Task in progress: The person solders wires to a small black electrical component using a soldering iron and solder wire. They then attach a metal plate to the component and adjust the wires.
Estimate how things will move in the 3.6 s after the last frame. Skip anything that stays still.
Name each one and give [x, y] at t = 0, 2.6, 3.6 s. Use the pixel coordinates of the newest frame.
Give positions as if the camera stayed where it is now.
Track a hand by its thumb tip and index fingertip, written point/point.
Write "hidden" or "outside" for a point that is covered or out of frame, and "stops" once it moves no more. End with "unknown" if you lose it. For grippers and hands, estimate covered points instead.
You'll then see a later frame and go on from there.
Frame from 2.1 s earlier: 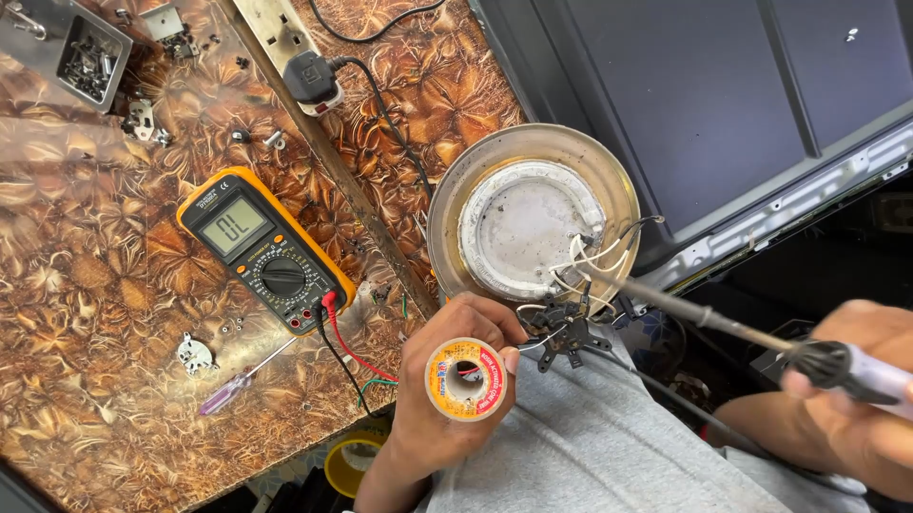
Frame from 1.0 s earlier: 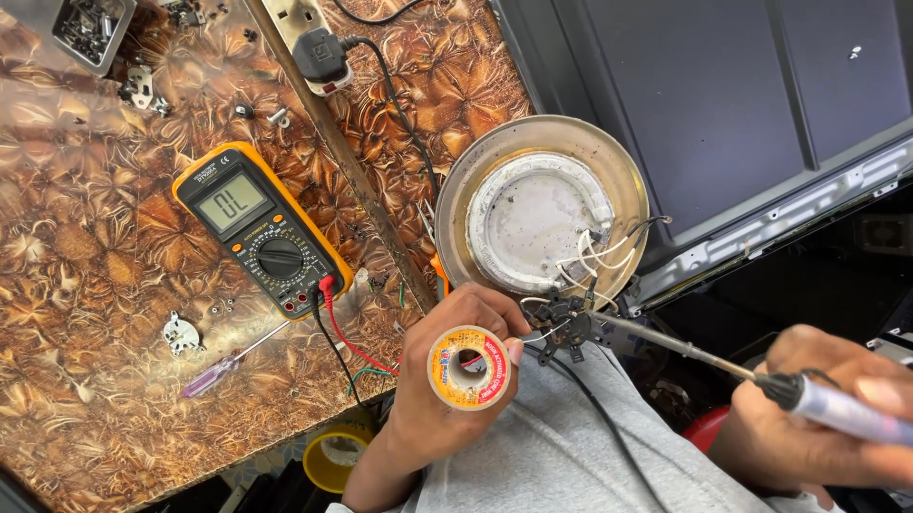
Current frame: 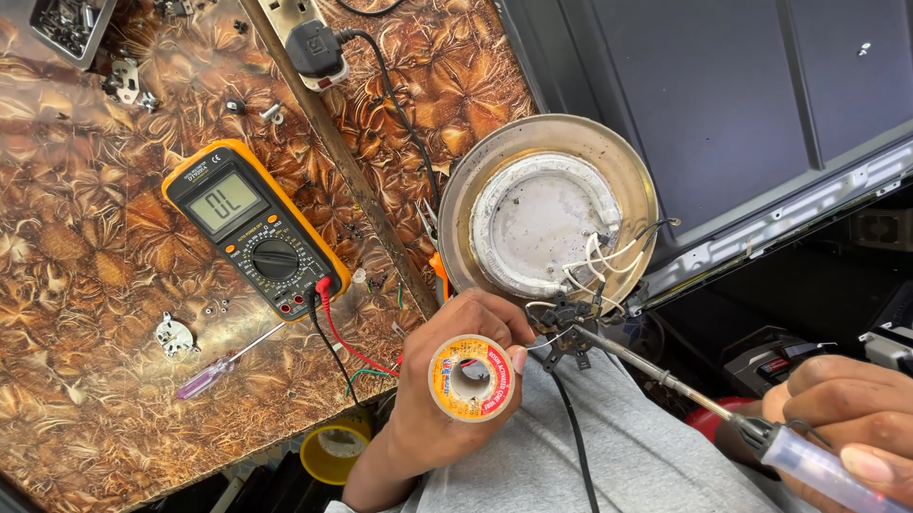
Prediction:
soldering iron: [753, 432] [742, 453] [734, 451]
right hand: [767, 419]/[800, 454] [883, 439]/[844, 424] [852, 478]/[805, 464]

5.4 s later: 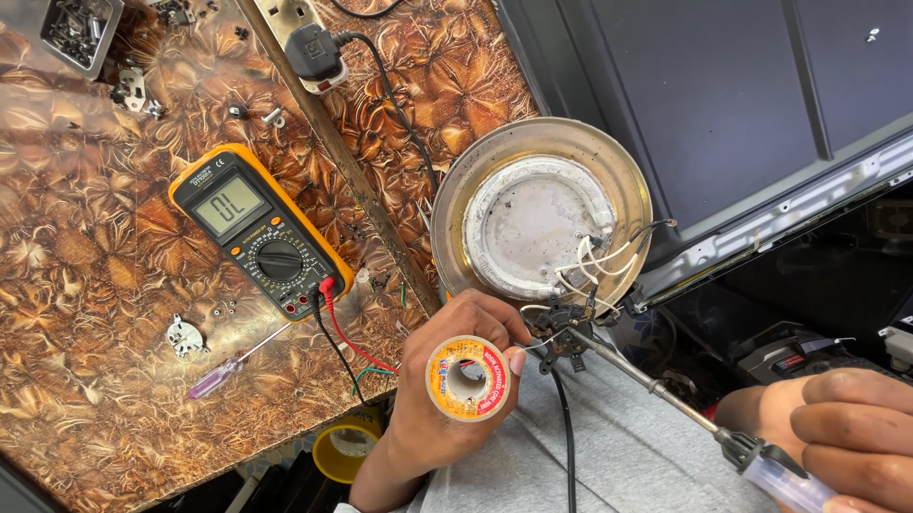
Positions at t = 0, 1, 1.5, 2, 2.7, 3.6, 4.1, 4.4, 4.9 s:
soldering iron: [733, 445] [750, 444] [752, 440] [759, 440] [771, 450] [704, 356] [674, 313] [726, 297] [789, 270]
solder wire spool: [466, 378] [467, 379] [465, 380] [467, 380] [467, 383] [322, 375] [370, 345] [374, 342] [381, 337]
short green wire: [402, 294] [402, 294] [402, 294] [402, 294] [402, 294] [402, 294] [402, 294] [425, 301] [478, 318]
left hand: [525, 350]/[502, 361] [523, 349]/[502, 360] [522, 355]/[499, 362] [523, 353]/[502, 359] [523, 353]/[502, 364] [366, 337]/[328, 328] [417, 339]/[383, 320] [407, 311]/[398, 311] [442, 333]/[440, 334]
right hand: [843, 462]/[808, 459] [813, 457]/[793, 459] [869, 485]/[846, 470] [890, 483]/[852, 442] outside/[885, 463] [832, 474]/[790, 384] [718, 385]/[719, 377] [807, 393]/[784, 349] [843, 358]/[848, 325]

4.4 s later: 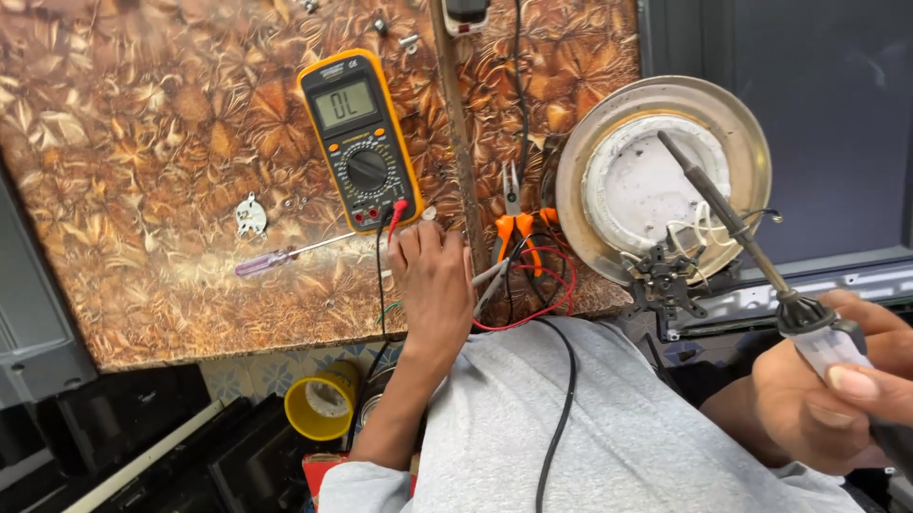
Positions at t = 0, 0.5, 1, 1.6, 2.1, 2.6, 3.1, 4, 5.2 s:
soldering iron: [799, 313] [886, 287] [849, 277] [837, 274] [818, 273] [802, 296] [813, 317] [809, 308] [667, 226]
short green wire: [487, 245] [548, 261] [657, 290] [683, 270] [664, 287] [674, 286] [683, 286] [685, 289] [666, 291]
small black electrical component: [662, 285] [662, 285] [662, 285] [668, 269] [653, 283] [659, 281] [662, 282] [664, 280] [640, 280]
left hand: [464, 252]/[455, 248] [507, 264]/[508, 262] [639, 294]/[664, 298] [681, 308]/[702, 275] [670, 301]/[683, 294] [689, 321]/[696, 294] [714, 311]/[714, 293] [717, 303]/[710, 296] [696, 307]/[680, 309]
right hand: [862, 419]/[844, 379] outside [905, 361]/[903, 345] [892, 350]/[898, 341] [870, 348]/[878, 336] [893, 379]/[857, 361] outside/[869, 376] outside/[895, 355] [712, 269]/[694, 269]

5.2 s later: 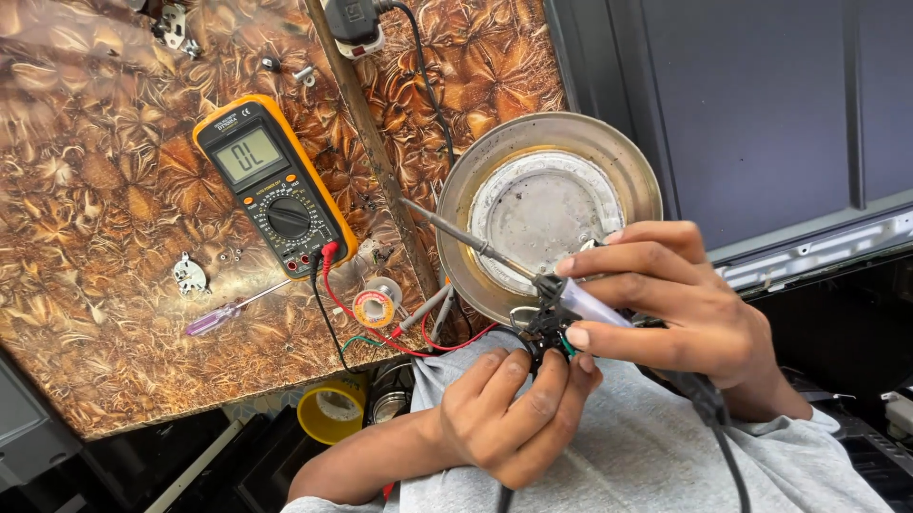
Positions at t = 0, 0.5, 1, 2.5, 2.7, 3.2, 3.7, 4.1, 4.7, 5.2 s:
soldering iron: [551, 289] [541, 297] [536, 302] [745, 414] [715, 429] [707, 418] [698, 419] [695, 417] [705, 417] [696, 415]
short green wire: [568, 345] [534, 350] [527, 355] stops
small black electrical component: [548, 329] [524, 329] [518, 334] stops
left hand: [593, 365]/[578, 368] [549, 372]/[543, 373] [535, 376]/[533, 382] stops
right hand: [598, 332]/[580, 334] [583, 358]/[556, 343] [579, 358]/[549, 349] outside/[812, 442] outside/[789, 461] outside/[793, 460] outside/[779, 453] outside/[774, 448] outside/[780, 445] outside/[774, 450]

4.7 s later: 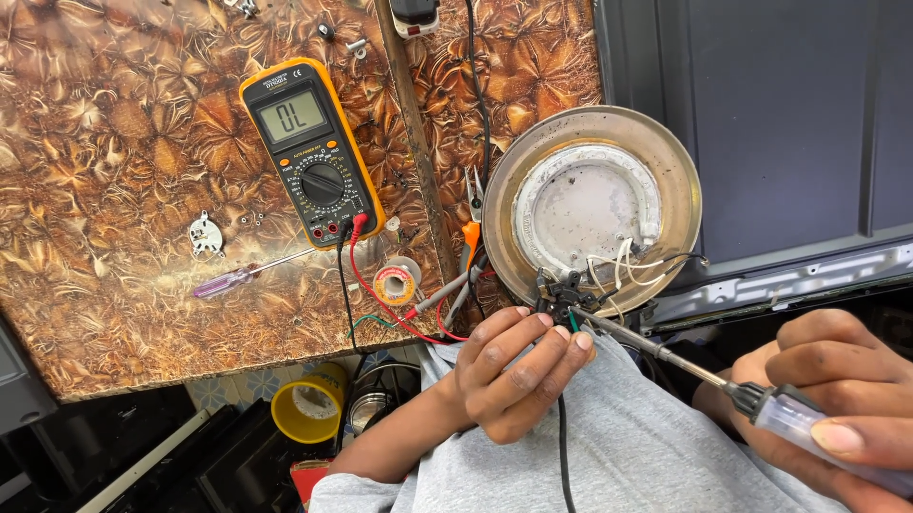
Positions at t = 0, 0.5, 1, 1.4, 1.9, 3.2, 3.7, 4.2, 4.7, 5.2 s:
soldering iron: [745, 398] [738, 394] [748, 381] [868, 388] [860, 377] [854, 367] [828, 350] [629, 268] [599, 274] [588, 281]
short green wire: [573, 322] [573, 322] [572, 321] [578, 321] [579, 319] [593, 315] [588, 318] [590, 316] [582, 321] [572, 320]
small black electrical component: [565, 299] [564, 299] [562, 299] [570, 300] [573, 298] [587, 297] [584, 299] [584, 299] [571, 302] [563, 302]
left hand: [587, 341]/[581, 341] [585, 341]/[582, 342] [588, 343]/[581, 341] [594, 345]/[586, 343] [596, 346]/[588, 339] [606, 339]/[612, 332] [601, 343]/[607, 336] [588, 347]/[601, 330] [586, 343]/[596, 330] [592, 335]/[577, 328]
right hand: outside/[819, 427] outside/[813, 431] [911, 504]/[833, 413] outside/[870, 382] outside/[846, 370] outside/[868, 380] outside/[881, 379] [667, 323]/[643, 320] [625, 327]/[610, 320] [615, 330]/[599, 326]

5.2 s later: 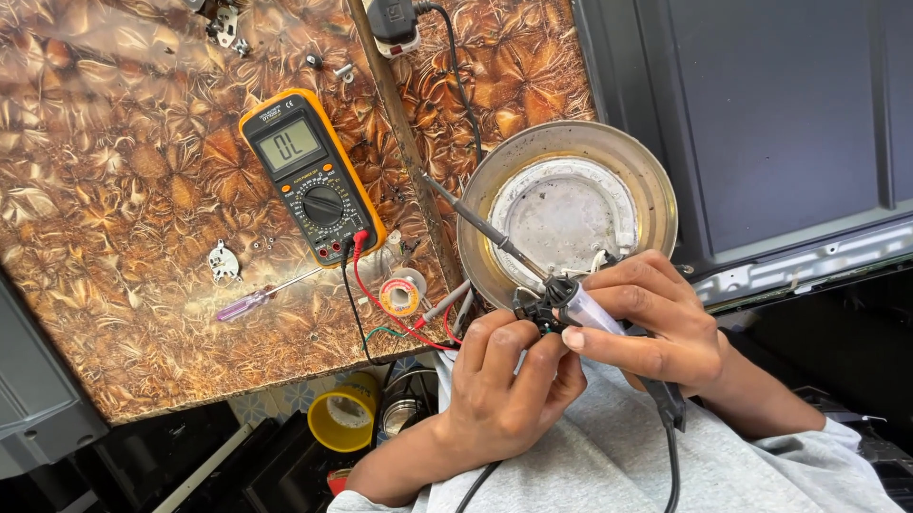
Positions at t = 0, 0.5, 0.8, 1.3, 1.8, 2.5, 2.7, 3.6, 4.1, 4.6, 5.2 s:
soldering iron: [559, 291] [550, 297] [552, 283] [535, 282] [527, 283] [539, 290] [538, 292] [529, 293] [569, 300] [771, 402] [767, 405]
short green wire: [549, 329] [548, 332] [550, 340] [540, 339] [532, 342] [532, 339] [535, 344] [528, 346] [528, 345] [514, 352] [513, 356]
small black electrical component: [538, 312] [534, 314] [536, 315] [527, 319] [520, 321] [520, 322] [520, 325] [516, 333] [524, 333] [513, 336] [506, 342]
left hand: [569, 343]/[555, 337] [559, 342]/[548, 340] [540, 350]/[537, 337] [545, 350]/[534, 346] [549, 353]/[542, 352] [543, 358]/[537, 344] [549, 355]/[536, 351] [542, 364]/[538, 352] [549, 359]/[538, 354] [532, 366]/[529, 359] [524, 393]/[526, 399]
right hand: [590, 338]/[572, 334] [599, 348]/[569, 337] [582, 326]/[571, 327] [575, 343]/[550, 326] [570, 351]/[540, 327] [564, 347]/[555, 333] [571, 342]/[554, 336] [565, 347]/[543, 335] [599, 371]/[583, 346] [880, 465]/[835, 413] outside/[809, 417]

